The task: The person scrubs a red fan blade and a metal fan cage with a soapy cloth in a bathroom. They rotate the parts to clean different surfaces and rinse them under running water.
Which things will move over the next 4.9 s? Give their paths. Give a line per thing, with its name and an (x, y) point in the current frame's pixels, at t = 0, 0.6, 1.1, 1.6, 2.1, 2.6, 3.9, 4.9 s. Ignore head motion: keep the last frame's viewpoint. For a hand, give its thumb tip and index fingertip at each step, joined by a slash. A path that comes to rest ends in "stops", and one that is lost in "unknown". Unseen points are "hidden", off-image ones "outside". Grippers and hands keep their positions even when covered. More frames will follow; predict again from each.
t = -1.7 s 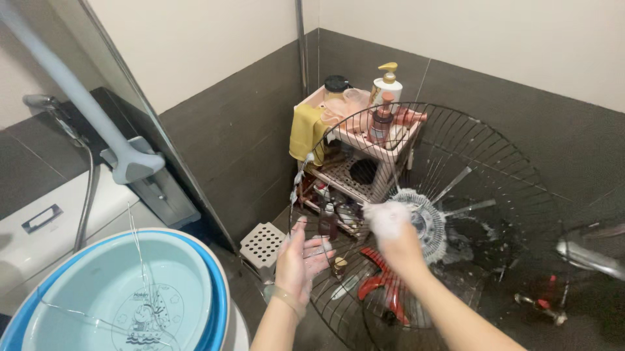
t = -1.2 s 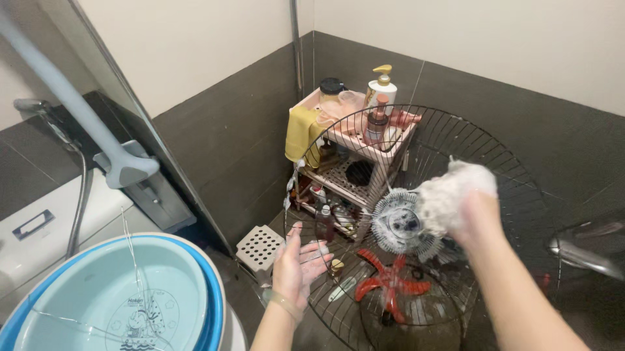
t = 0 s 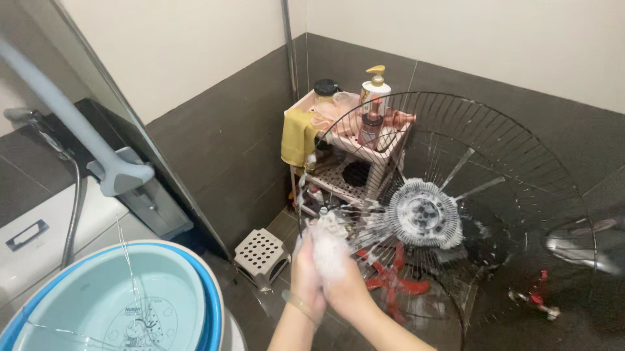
black wire fan cage: (435, 216) (428, 197) (394, 184) (398, 190) (408, 195) (399, 201) (363, 255) (369, 221)
soapy white cloth: (330, 242) (345, 234) (408, 209) (364, 234) (396, 215) (414, 206) (377, 225) (456, 209)
left hand: (310, 229)/(326, 221) (320, 219)/(325, 208) (293, 218)/(299, 212) (300, 207)/(301, 200) (299, 211)/(304, 206) (298, 213)/(302, 208) (338, 193)/(303, 190) (313, 211)/(305, 214)
right hand: (314, 260)/(309, 241) (338, 249)/(338, 225) (409, 195)/(400, 198) (353, 262)/(341, 251) (387, 228)/(386, 208) (398, 204)/(395, 210) (370, 228)/(368, 217) (458, 193)/(445, 197)

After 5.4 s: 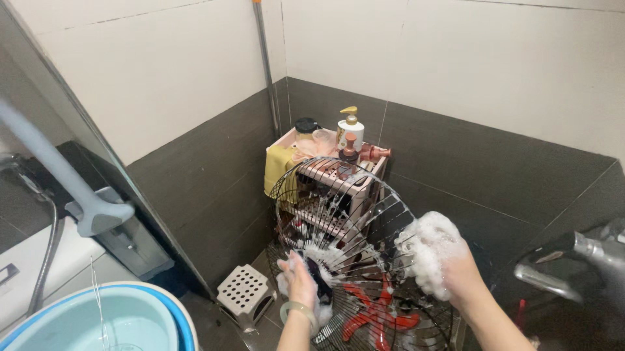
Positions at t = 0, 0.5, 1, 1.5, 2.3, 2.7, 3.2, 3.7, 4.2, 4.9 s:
black wire fan cage: (347, 268) (348, 271) (341, 265) (352, 261) (368, 243) (327, 282) (324, 306) (347, 304) (364, 301) (357, 287)
soapy white cloth: (426, 252) (426, 257) (453, 252) (481, 253) (471, 297) (433, 292) (368, 271) (364, 272) (375, 266) (368, 259)
left hand: (294, 253)/(283, 257) (301, 258)/(286, 263) (269, 283)/(262, 297) (247, 304)/(268, 303) (250, 230)/(272, 234) (305, 213)/(314, 225) (320, 246)/(326, 259) (345, 244)/(360, 247) (356, 255)/(368, 250) (363, 236)/(369, 244)
right hand: (427, 236)/(418, 240) (429, 243)/(418, 247) (460, 228)/(441, 238) (484, 228)/(472, 231) (475, 274)/(467, 284) (430, 268)/(428, 272) (368, 242)/(368, 240) (379, 232)/(368, 242) (367, 249)/(361, 261) (361, 255)/(356, 253)

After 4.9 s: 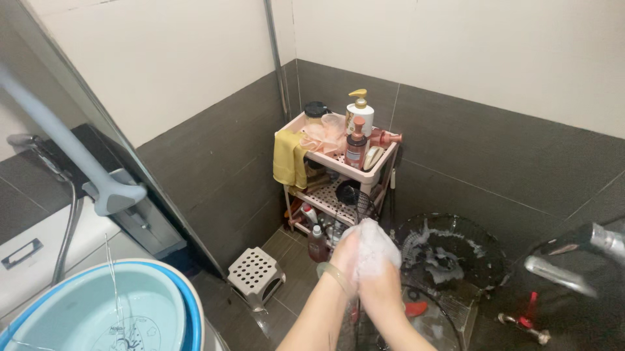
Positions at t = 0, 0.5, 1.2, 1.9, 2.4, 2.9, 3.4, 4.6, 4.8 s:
black wire fan cage: (363, 273) (349, 285) (331, 282) (353, 277) (358, 280) (356, 287) (338, 282) (348, 298) (361, 282)
soapy white cloth: (374, 246) (385, 256) (389, 223) (393, 234) (371, 224) (376, 229) (395, 230) (403, 239) (440, 225)
left hand: (370, 223)/(376, 231) (357, 236)/(364, 244) (345, 233)/(340, 250) (337, 217)/(339, 242) (339, 228)/(339, 245) (352, 231)/(354, 250) (352, 231)/(345, 248) (390, 253)/(378, 261) (382, 247)/(364, 257)
right hand: (367, 242)/(362, 240) (395, 235)/(387, 239) (417, 196)/(398, 191) (385, 230)/(380, 225) (377, 218)/(370, 212) (380, 234)/(380, 229) (405, 200)/(404, 194) (393, 213)/(401, 214) (451, 193)/(455, 197)

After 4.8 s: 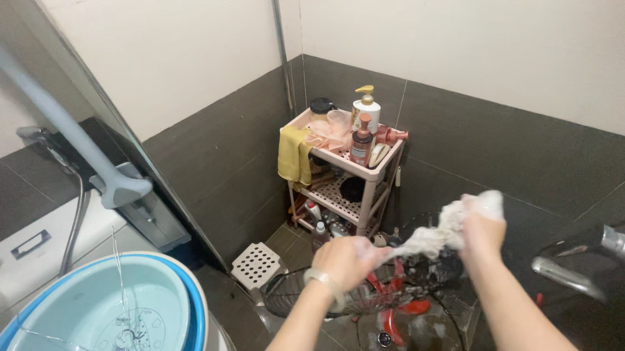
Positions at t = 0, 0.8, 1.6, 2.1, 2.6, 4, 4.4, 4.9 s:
black wire fan cage: (366, 285) (375, 292) (365, 256) (359, 249) (352, 251) (354, 239) (335, 253) (335, 251)
soapy white cloth: (447, 229) (405, 228) (389, 239) (384, 246) (352, 243) (406, 256) (401, 250) (383, 267)
left hand: (388, 250)/(369, 260) (380, 268)/(374, 261) (367, 242)/(381, 228) (363, 235)/(377, 218) (347, 228)/(363, 223) (381, 281)/(392, 271) (377, 300)/(386, 286) (356, 237)/(350, 236)
right hand: (459, 197)/(463, 201) (395, 216)/(398, 215) (391, 231)/(392, 224) (386, 239)/(380, 235) (341, 244)/(344, 227) (397, 209)/(394, 218) (376, 240)/(384, 240) (346, 278)/(362, 246)

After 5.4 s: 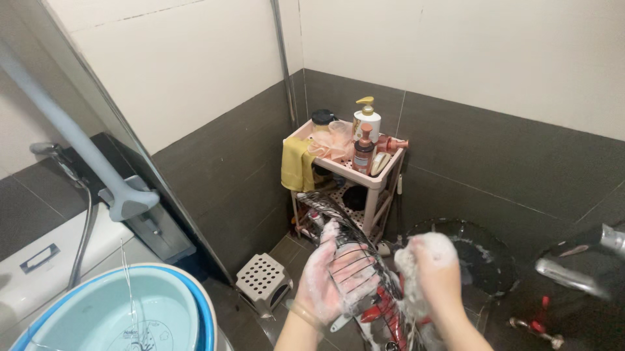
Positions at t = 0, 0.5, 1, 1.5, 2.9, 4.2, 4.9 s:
black wire fan cage: (359, 268) (367, 262) (364, 261) (351, 262) (379, 246) (396, 228) (365, 243)
soapy white cloth: (414, 271) (397, 253) (389, 252) (379, 259) (420, 242) (439, 236) (441, 236)
left hand: (329, 241)/(359, 250) (363, 244)/(390, 260) (357, 251)/(379, 244) (354, 246)/(367, 232) (383, 243)/(402, 244) (411, 268)/(424, 258) (421, 309)/(416, 278)
right hand: (411, 241)/(408, 238) (389, 244)/(381, 234) (378, 249)/(373, 241) (369, 258)/(364, 249) (418, 230)/(408, 233) (441, 203)/(438, 212) (416, 240)/(420, 228)

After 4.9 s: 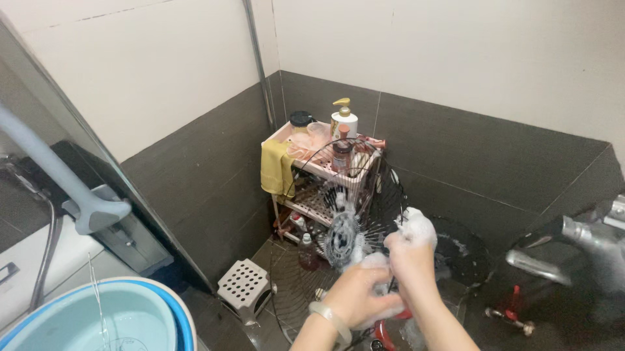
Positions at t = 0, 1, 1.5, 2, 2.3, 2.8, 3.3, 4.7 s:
black wire fan cage: (344, 242) (328, 245) (329, 245) (340, 259) (346, 256) (354, 255) (356, 257) (364, 251)
soapy white cloth: (415, 230) (380, 259) (377, 262) (388, 251) (397, 248) (379, 239) (373, 235) (397, 264)
left hand: (399, 303)/(394, 273) (314, 208)/(351, 219) (347, 212)/(358, 220) (326, 216)/(347, 235) (336, 218)/(356, 239) (350, 227)/(374, 247) (354, 234)/(373, 250) (369, 240)/(377, 236)
right hand: (392, 236)/(395, 224) (355, 265)/(362, 237) (355, 267)/(361, 242) (384, 253)/(383, 238) (404, 227)/(398, 225) (374, 230)/(369, 224) (370, 229)/(360, 227) (391, 240)/(374, 242)

